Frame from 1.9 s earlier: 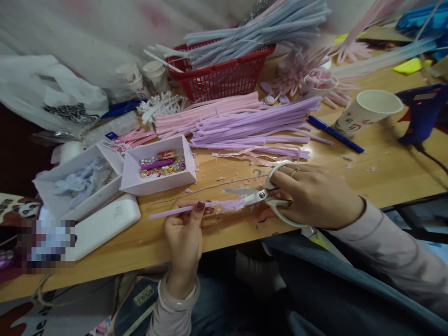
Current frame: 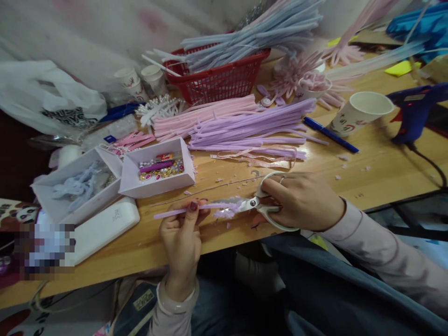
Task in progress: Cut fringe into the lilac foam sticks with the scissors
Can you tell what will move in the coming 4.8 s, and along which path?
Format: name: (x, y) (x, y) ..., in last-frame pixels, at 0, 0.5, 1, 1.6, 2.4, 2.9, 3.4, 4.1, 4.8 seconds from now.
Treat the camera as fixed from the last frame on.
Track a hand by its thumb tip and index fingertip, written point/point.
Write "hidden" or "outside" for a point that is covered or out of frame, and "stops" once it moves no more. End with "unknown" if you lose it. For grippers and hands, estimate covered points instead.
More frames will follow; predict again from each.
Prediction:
white-handled scissors: (255, 203) (259, 200) (261, 197) (295, 170) (364, 210) (309, 198) (269, 188) (264, 193) (264, 196)
lilac fuzzy stick: (193, 208) (196, 207) (194, 205) (187, 203) (181, 205) (176, 207) (178, 209) (183, 209) (183, 209)
left hand: (196, 202)/(193, 204) (197, 200)/(194, 202) (196, 200)/(191, 202) (185, 203)/(187, 198) (178, 204)/(182, 198) (177, 203)/(180, 201) (181, 201)/(183, 205) (184, 202)/(185, 206) (185, 201)/(185, 206)
right hand: (258, 205)/(269, 197) (264, 199)/(274, 196) (268, 198)/(279, 195) (312, 185)/(305, 175) (361, 205)/(355, 246) unknown

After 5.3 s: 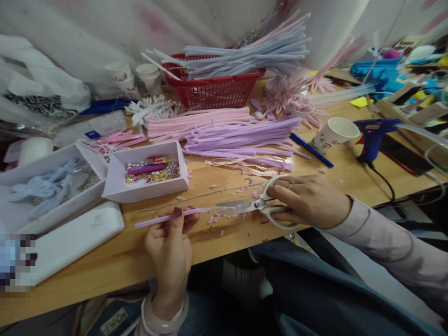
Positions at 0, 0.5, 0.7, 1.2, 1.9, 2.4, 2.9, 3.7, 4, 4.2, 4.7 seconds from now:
white-handled scissors: (259, 204) (260, 205) (259, 207) (255, 210) (260, 206) (248, 209) (249, 209) (251, 211) (251, 213) (252, 213) (253, 209)
lilac fuzzy stick: (178, 216) (179, 215) (179, 215) (181, 216) (180, 217) (191, 222) (186, 226) (198, 224) (198, 224) (197, 223) (201, 219)
left hand: (181, 207)/(178, 212) (181, 208)/(178, 213) (183, 207)/(180, 212) (186, 208)/(181, 213) (188, 208)/(182, 214) (198, 214)/(194, 222) (196, 213)/(190, 216) (205, 221)/(199, 221) (205, 221)/(196, 222) (204, 219)/(196, 221) (202, 215)/(193, 217)
right hand: (269, 210)/(271, 200) (271, 209)/(272, 200) (270, 212)/(271, 201) (264, 216)/(266, 205) (269, 211)/(270, 202) (257, 211)/(260, 203) (258, 213)/(262, 205) (259, 215)/(262, 206) (258, 219)/(263, 207) (260, 217)/(264, 208) (262, 215)/(266, 205)

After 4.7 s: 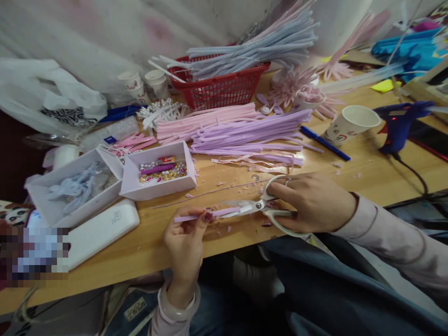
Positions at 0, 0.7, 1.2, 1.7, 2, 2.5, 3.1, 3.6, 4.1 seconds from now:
white-handled scissors: (260, 205) (263, 208) (264, 207) (270, 207) (265, 209) (264, 209) (264, 211) (266, 208) (275, 202)
left hand: (208, 211)/(201, 213) (209, 211)/(200, 213) (209, 209)/(200, 212) (211, 210)/(200, 213) (213, 213)/(201, 214) (217, 215)/(205, 215) (219, 217)/(209, 222) (218, 215)/(206, 219) (217, 214)/(206, 218)
right hand: (270, 211)/(274, 202) (272, 212)/(275, 203) (275, 209)/(281, 202) (279, 210)/(282, 201) (272, 216)/(277, 204) (271, 219)/(284, 209) (272, 218)/(281, 208) (276, 212)/(283, 209) (282, 214)/(289, 200)

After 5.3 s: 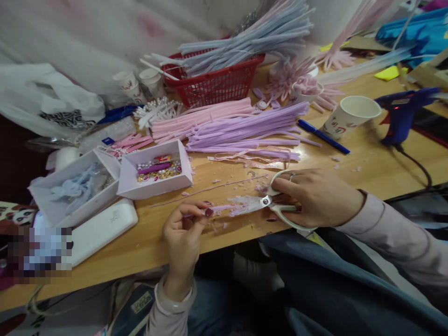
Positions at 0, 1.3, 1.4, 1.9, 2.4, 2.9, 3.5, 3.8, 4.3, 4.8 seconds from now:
white-handled scissors: (267, 202) (266, 203) (265, 202) (274, 196) (262, 198) (263, 201) (268, 198) (270, 191) (266, 192) (261, 199)
lilac fuzzy stick: (211, 210) (212, 210) (212, 210) (205, 208) (209, 210) (209, 211) (208, 207) (204, 205) (204, 209) (204, 211)
left hand: (208, 211)/(201, 217) (209, 212)/(201, 219) (209, 211)/(200, 218) (206, 207)/(197, 207) (208, 209)/(200, 211) (208, 210)/(201, 212) (202, 205)/(198, 205) (202, 202)/(197, 208) (201, 208)/(197, 212) (198, 209)/(195, 212)
right hand: (273, 208)/(280, 197) (277, 203)/(280, 199) (276, 203)/(280, 199) (281, 202)/(285, 193) (271, 202)/(276, 195) (273, 202)/(277, 198) (278, 198)/(282, 195) (275, 197)/(278, 188) (271, 195)/(277, 189) (269, 201)/(272, 191)

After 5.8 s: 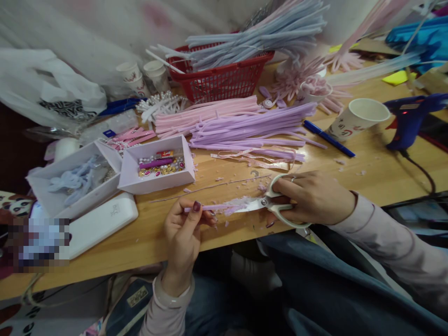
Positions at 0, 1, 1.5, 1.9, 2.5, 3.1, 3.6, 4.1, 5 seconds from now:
white-handled scissors: (266, 203) (261, 202) (261, 204) (264, 204) (279, 189) (282, 175) (324, 208) (380, 189) (267, 162)
lilac fuzzy stick: (209, 208) (208, 213) (209, 214) (208, 213) (192, 196) (182, 196) (185, 195) (188, 196) (212, 165)
left hand: (203, 204)/(198, 211) (204, 208)/(198, 215) (203, 208)/(198, 215) (202, 207)/(199, 214) (194, 198)/(189, 200) (175, 200)/(181, 194) (180, 206)/(180, 194) (186, 207)/(185, 195) (208, 168)/(209, 168)
right hand: (273, 205)/(276, 197) (269, 204)/(273, 196) (269, 204)/(273, 198) (275, 204)/(278, 199) (290, 192)/(292, 186) (296, 187)/(295, 179) (334, 211)/(349, 217) (374, 200)/(396, 213) (272, 165)/(276, 161)

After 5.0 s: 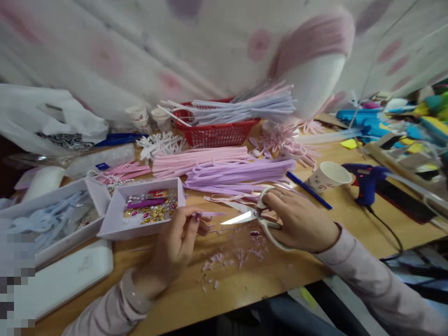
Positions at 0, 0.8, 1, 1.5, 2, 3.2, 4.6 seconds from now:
white-handled scissors: (257, 214) (226, 208) (220, 225) (177, 204) (177, 206) (201, 237) (226, 224)
lilac fuzzy stick: (206, 215) (228, 231) (218, 222) (179, 207) (175, 206) (197, 233) (216, 212)
lilac fluff trimmings: (234, 256) (234, 256) (234, 256) (243, 251) (279, 234) (321, 221) (354, 240)
left hand: (201, 219)/(202, 217) (214, 227)/(221, 231) (207, 223)/(213, 222) (165, 215)/(179, 207) (161, 212)/(173, 204) (185, 237)/(195, 228) (206, 217)/(211, 211)
right hand: (262, 217)/(266, 214) (234, 217)/(234, 211) (239, 224)/(237, 220) outside/(166, 294) (268, 314)/(245, 250) (295, 242)/(294, 211) (235, 238)/(238, 234)

